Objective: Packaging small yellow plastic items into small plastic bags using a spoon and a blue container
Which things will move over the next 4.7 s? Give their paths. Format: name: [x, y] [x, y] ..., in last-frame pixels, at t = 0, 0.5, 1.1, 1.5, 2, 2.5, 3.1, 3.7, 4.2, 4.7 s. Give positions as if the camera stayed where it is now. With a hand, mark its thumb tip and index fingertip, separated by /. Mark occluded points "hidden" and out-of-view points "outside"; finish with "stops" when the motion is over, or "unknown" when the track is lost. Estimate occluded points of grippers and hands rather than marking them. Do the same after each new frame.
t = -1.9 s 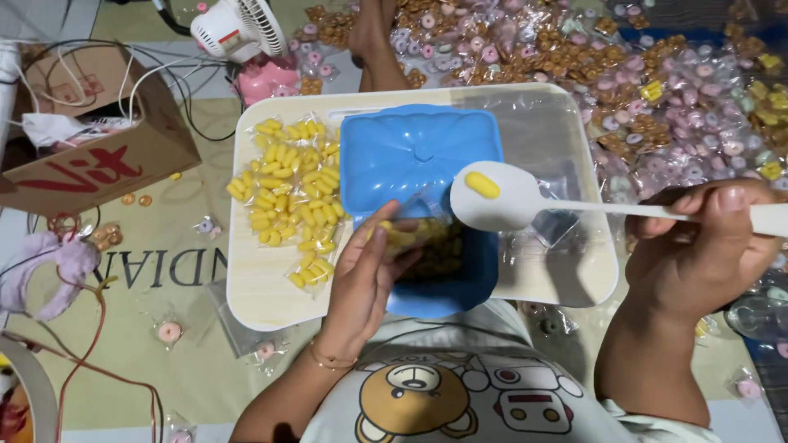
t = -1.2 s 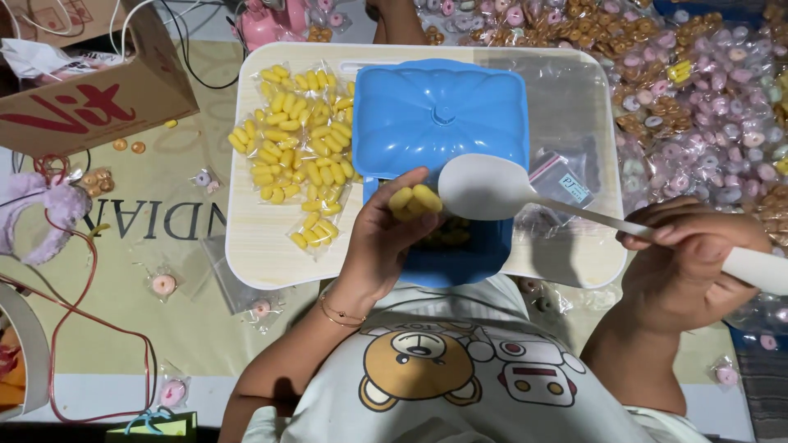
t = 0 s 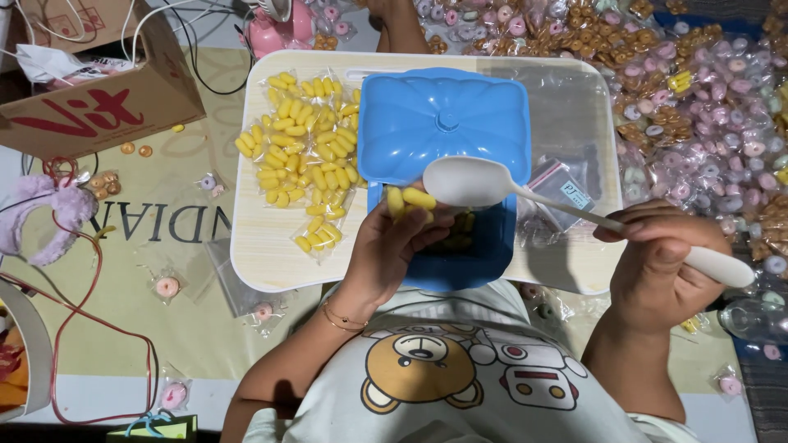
white plastic spoon: [581, 214] [573, 232] [497, 218] [508, 223] [474, 238] [483, 206] [511, 199] [514, 203] [504, 206] [496, 210]
small clear bag of yellow pieces: [412, 198] [400, 183] stops
left hand: [420, 213]/[426, 186] [394, 187]/[401, 166] [397, 191]/[404, 170] stops
right hand: [673, 242]/[640, 231] [644, 259]/[615, 238] [525, 215]/[515, 226] [528, 233]/[526, 247] [478, 261]/[474, 254] [501, 190]/[491, 205] [552, 183]/[533, 193] [557, 188]/[540, 199] [542, 192]/[533, 214] [522, 192]/[513, 209]

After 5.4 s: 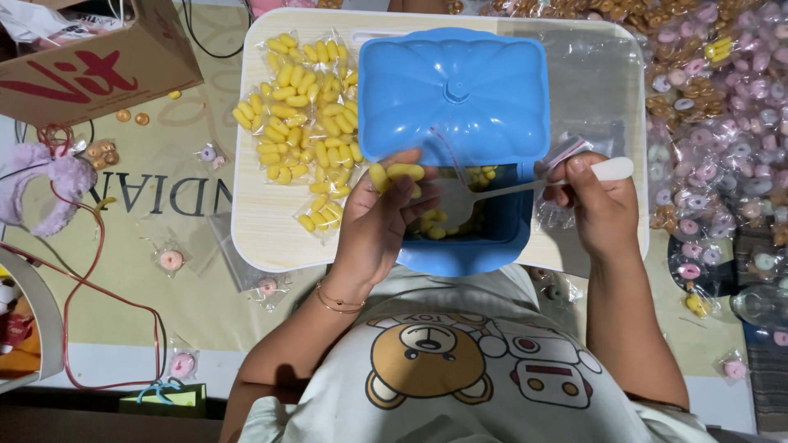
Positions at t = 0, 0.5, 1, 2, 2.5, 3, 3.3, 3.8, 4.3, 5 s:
white plastic spoon: [523, 187] [536, 180] [652, 190] [603, 229] [583, 224] [578, 221] [587, 213] [514, 225] stops
small clear bag of yellow pieces: [411, 171] [411, 170] [414, 167] [410, 175] [411, 177] [407, 177] [405, 174] [397, 171] [446, 182] [487, 211]
left hand: [405, 180]/[414, 153] [405, 180]/[415, 154] [411, 179]/[419, 150] [433, 206]/[422, 146] [428, 200]/[426, 152] [416, 185]/[424, 153] [409, 180]/[419, 151] [391, 177]/[401, 146] [445, 194]/[459, 146] [480, 217]/[483, 176]
right hand: [574, 158]/[554, 175] [594, 151]/[570, 169] [775, 170]/[752, 191] [693, 264]/[650, 252] [680, 272]/[630, 250] [672, 264]/[642, 250] [690, 258]/[655, 239] [593, 217]/[567, 211] [538, 212]/[554, 186] [529, 202]/[531, 192]

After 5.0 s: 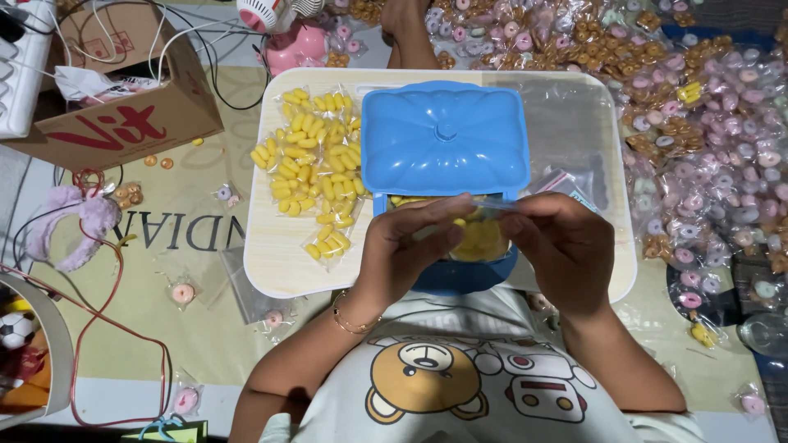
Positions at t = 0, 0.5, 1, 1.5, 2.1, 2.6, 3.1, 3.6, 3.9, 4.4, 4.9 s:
small clear bag of yellow pieces: [474, 231] [470, 234] [468, 236] [466, 242] [466, 251] [449, 219] [444, 211] [446, 217] [448, 215] [460, 223] [473, 229]
left hand: [467, 236]/[469, 201] [453, 223]/[461, 208] [453, 215]/[463, 203] [454, 223]/[467, 210] [457, 238]/[471, 238] [424, 195]/[441, 179] [414, 187]/[426, 169] [421, 199]/[438, 179] [424, 200]/[439, 181] [438, 205]/[452, 185] [460, 224]/[461, 184]
right hand: [511, 223]/[512, 215] [510, 214]/[508, 217] [515, 213]/[512, 218] [470, 213]/[462, 203] [470, 217]/[487, 220] [586, 164]/[584, 172] [777, 218]/outside [691, 292]/[671, 282] [690, 181]/[697, 168] [590, 213]/[593, 202] [504, 222]/[502, 201]

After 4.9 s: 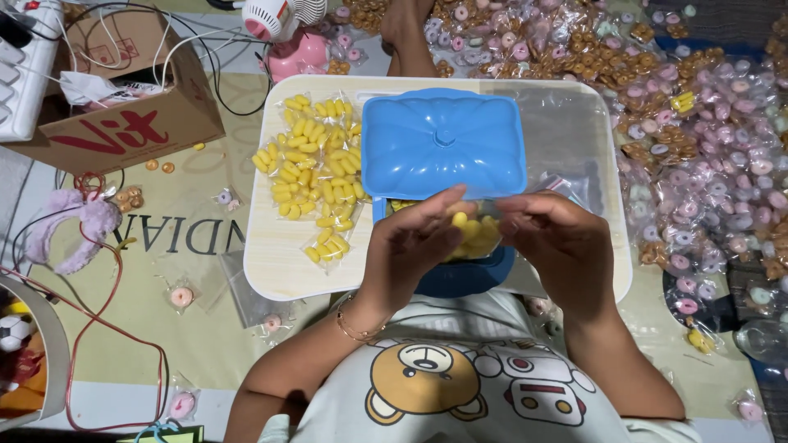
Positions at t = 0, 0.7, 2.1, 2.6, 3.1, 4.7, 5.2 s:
small clear bag of yellow pieces: [474, 231] [476, 238] [476, 237] [470, 232] [476, 229] [483, 256] [277, 215]
left hand: [462, 226]/[462, 187] [449, 212]/[472, 198] [470, 243]/[477, 209] [461, 229]/[467, 191] [461, 228]/[468, 192] [477, 271]/[471, 242] [271, 223]/[267, 210]
right hand: [504, 224]/[502, 204] [514, 226]/[510, 220] [515, 230]/[515, 233] [481, 244]/[488, 205] [504, 231]/[507, 227] [508, 258]/[510, 242] outside

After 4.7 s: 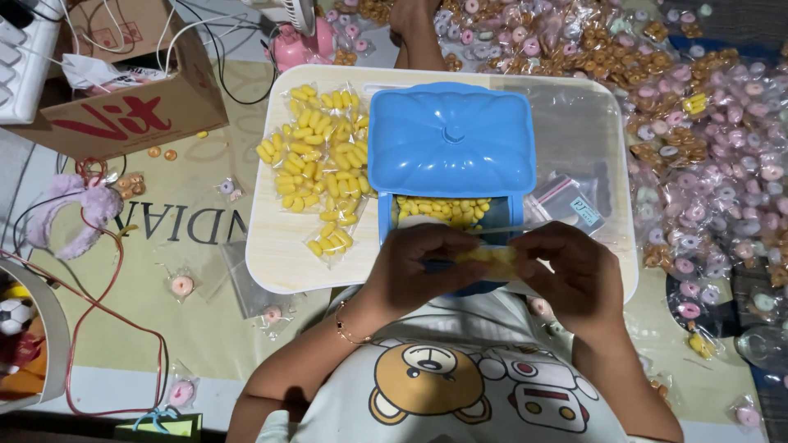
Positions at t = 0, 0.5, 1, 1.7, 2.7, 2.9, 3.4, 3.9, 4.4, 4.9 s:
small clear bag of yellow pieces: [490, 261] [287, 214] [304, 207] [308, 217] stops
small empty clear bag: hidden hidden hidden hidden [549, 261] [540, 269] [514, 258] [444, 223] [452, 227] [487, 255]
bunch of spare clear bags: hidden hidden hidden hidden [558, 266] [553, 274] [554, 246] [648, 215] hidden hidden
left hand: [482, 274]/[477, 245] [274, 218]/[270, 204] [303, 219]/[284, 191] [287, 214]/[273, 193] [509, 281]/[516, 233] [531, 273]/[532, 237] [502, 238]/[506, 239] [425, 229]/[419, 228] [442, 235]/[428, 187] [467, 271]/[462, 197]
right hand: [513, 262]/[516, 246] outside [562, 288]/[557, 295] [543, 239]/[539, 231] [622, 250]/[580, 257] [576, 267]/[531, 256] [531, 265]/[526, 264] [638, 209]/[661, 202] [626, 232]/[610, 195] [528, 264]/[517, 208]

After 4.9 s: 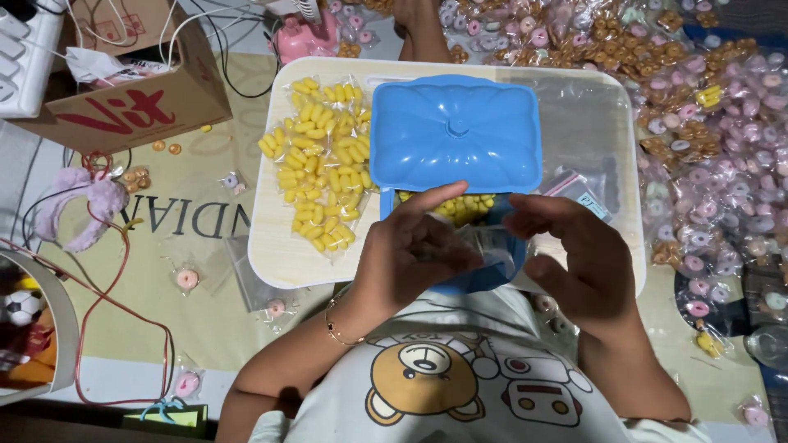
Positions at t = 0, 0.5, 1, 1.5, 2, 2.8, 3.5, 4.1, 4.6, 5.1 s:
white plastic spoon: [489, 226] [489, 226] [489, 226] [489, 226] [505, 224] [505, 215] [528, 219] [488, 198] [500, 202] [521, 218]
small empty clear bag: [490, 250] [469, 262] [461, 269] [428, 221] [362, 214] [382, 201] [391, 209] [404, 205] stops
left hand: [469, 265]/[465, 189] [436, 229]/[498, 229] [441, 237]/[481, 242] [421, 234]/[417, 223] [362, 212]/[367, 203] [369, 210]/[376, 200] [386, 211]/[385, 205] [392, 208]/[392, 201] [391, 209]/[394, 201] [404, 218]/[395, 198]
right hand: [531, 260]/[522, 201] [536, 284]/[500, 290] [528, 261]/[510, 276] [591, 194]/[623, 157] [562, 223]/[554, 218] [556, 190]/[537, 201] [599, 238]/[569, 231] [546, 179]/[527, 187] [573, 172]/[549, 187] [601, 182]/[578, 197]

